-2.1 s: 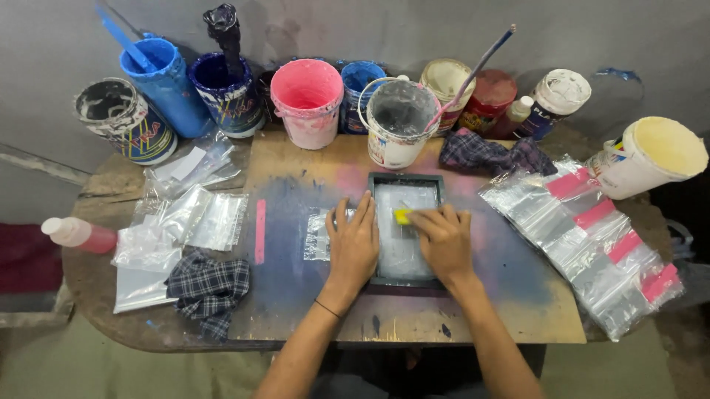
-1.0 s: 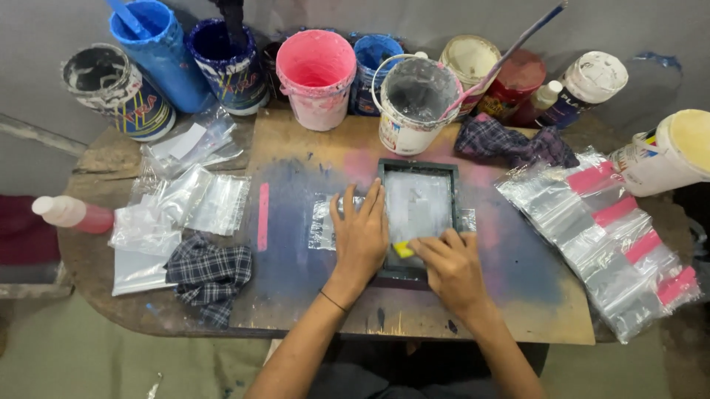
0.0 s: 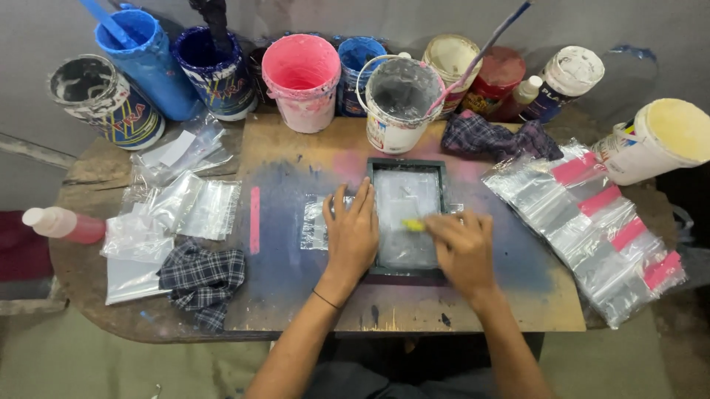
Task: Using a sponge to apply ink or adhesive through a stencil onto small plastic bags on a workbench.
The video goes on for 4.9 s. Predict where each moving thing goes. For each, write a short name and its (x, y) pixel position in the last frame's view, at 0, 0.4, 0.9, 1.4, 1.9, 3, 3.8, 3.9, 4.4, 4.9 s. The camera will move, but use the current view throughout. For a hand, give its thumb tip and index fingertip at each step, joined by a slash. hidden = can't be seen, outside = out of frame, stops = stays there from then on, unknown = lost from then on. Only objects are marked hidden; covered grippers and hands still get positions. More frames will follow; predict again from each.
yellow sponge squeegee: (414, 225) (413, 180) (417, 250) (406, 250) (402, 171) (402, 211) (409, 201) (406, 229) (405, 198) (411, 215)
right hand: (430, 229)/(423, 225) (424, 181)/(418, 178) (431, 253)/(425, 247) (420, 258)/(413, 252) (408, 174)/(406, 169) (420, 220)/(409, 215) (422, 207)/(414, 205) (421, 231)/(411, 231) (416, 199)/(411, 195) (428, 221)/(421, 216)

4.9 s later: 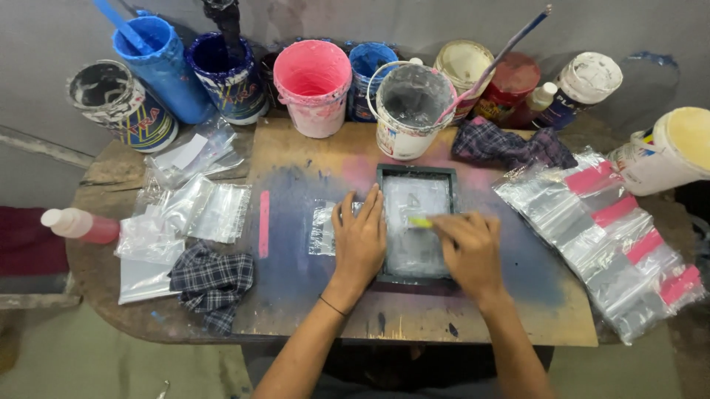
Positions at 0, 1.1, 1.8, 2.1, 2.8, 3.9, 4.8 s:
yellow sponge squeegee: (419, 222) (415, 201) (421, 184) (413, 232) (414, 193) (415, 221) (414, 249)
right hand: (436, 228)/(429, 223) (424, 204)/(418, 197) (434, 186)/(426, 181) (431, 236)/(419, 235) (426, 196)/(420, 192) (430, 222)/(420, 221) (428, 255)/(420, 250)

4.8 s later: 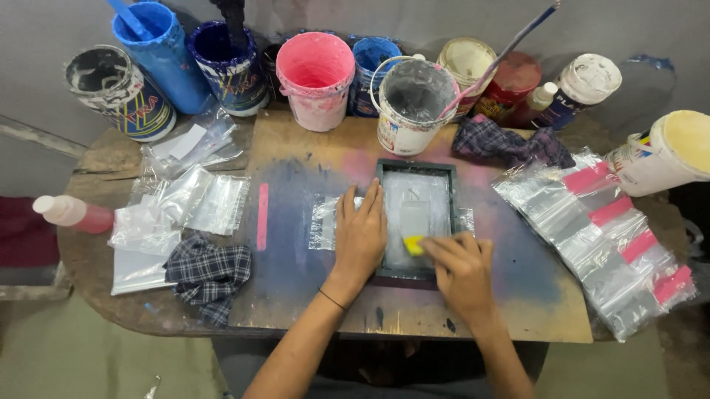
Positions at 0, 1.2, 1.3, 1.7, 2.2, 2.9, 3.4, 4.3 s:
yellow sponge squeegee: (414, 245) (420, 212) (417, 190) (409, 222) (419, 201) (423, 226) (418, 249) (424, 235)
right hand: (428, 252)/(420, 246) (434, 218)/(429, 210) (425, 194)/(423, 186) (423, 225)/(413, 220) (433, 205)/(426, 197) (441, 231)/(433, 226) (436, 256)/(422, 250) (443, 237)/(432, 233)

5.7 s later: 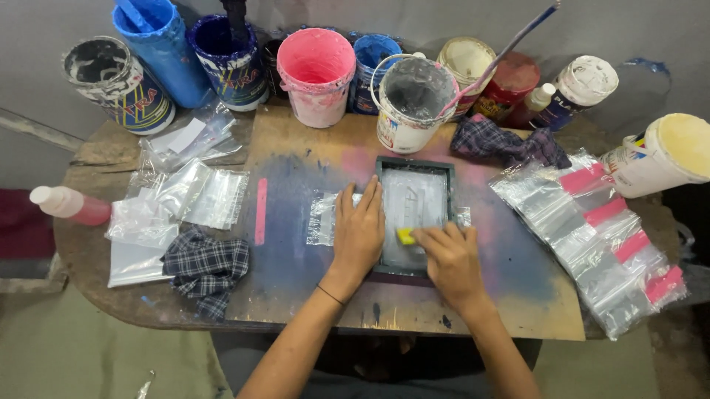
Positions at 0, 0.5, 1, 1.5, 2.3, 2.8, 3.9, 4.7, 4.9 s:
yellow sponge squeegee: (406, 236) (420, 208) (426, 222) (416, 247) (425, 191) (433, 164) stops
left hand: (378, 208)/(378, 187) (380, 208)/(379, 187) (379, 206)/(379, 187) (378, 207)/(378, 186) (377, 197)/(380, 186) (334, 199)/(339, 183) (352, 219)/(360, 201) stops
right hand: (424, 240)/(413, 236) (426, 205)/(419, 196) (440, 220)/(430, 215) (435, 249)/(420, 243) (431, 171)/(423, 165) (464, 189)/(456, 175) (446, 205)/(456, 186) stops

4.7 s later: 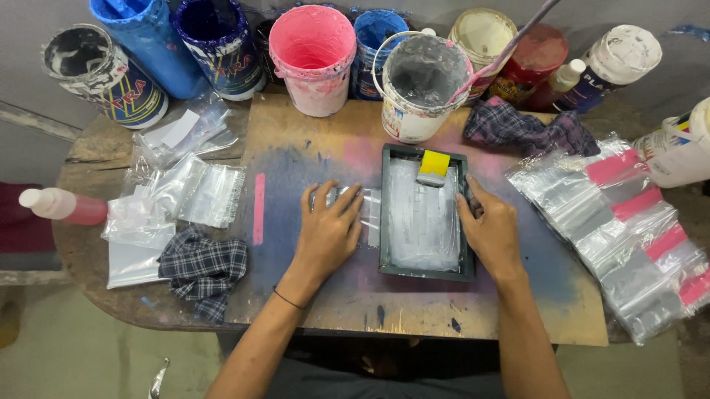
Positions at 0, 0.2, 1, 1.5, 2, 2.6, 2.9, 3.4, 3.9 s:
black screen stencil frame: (426, 212) (427, 212) (427, 211) (427, 210) (428, 210) (429, 209) (448, 203) (447, 213) (445, 217)
left hand: (354, 216)/(362, 198) (354, 216)/(362, 198) (353, 216)/(362, 198) (353, 216)/(362, 198) (353, 217)/(361, 197) (352, 218)/(361, 198) (340, 215)/(349, 195) (323, 214)/(334, 195) (324, 212)/(333, 194)
right hand: (458, 198)/(467, 177) (459, 199)/(468, 178) (461, 199)/(467, 178) (461, 198)/(467, 178) (461, 199)/(468, 179) (461, 199)/(468, 179) (486, 194)/(496, 173) (484, 197)/(491, 179) (482, 199)/(488, 180)

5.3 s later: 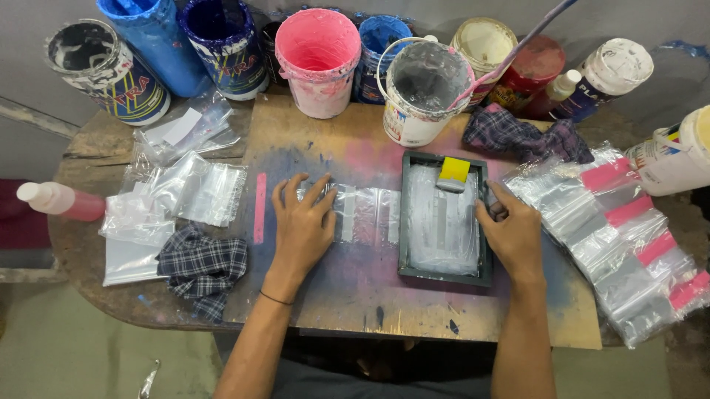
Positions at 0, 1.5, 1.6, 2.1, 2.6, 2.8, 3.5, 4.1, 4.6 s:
yellow sponge squeegee: (453, 174) (453, 174) (453, 174) (453, 174) (465, 179) (459, 176) (456, 196) (448, 232) (462, 256)
left hand: (326, 210)/(336, 193) (440, 284)/(440, 265) (463, 320)/(477, 307) (451, 267)/(432, 221) (453, 282)/(419, 221) (450, 283)/(417, 222) (451, 286)/(415, 222) stops
right hand: (478, 204)/(488, 185) (502, 195)/(497, 179) (509, 196)/(499, 177) (506, 213)/(480, 217) (476, 178)/(465, 161) (462, 173)/(459, 161) (464, 194)/(459, 183) (459, 234)/(446, 228) (478, 247)/(462, 246)

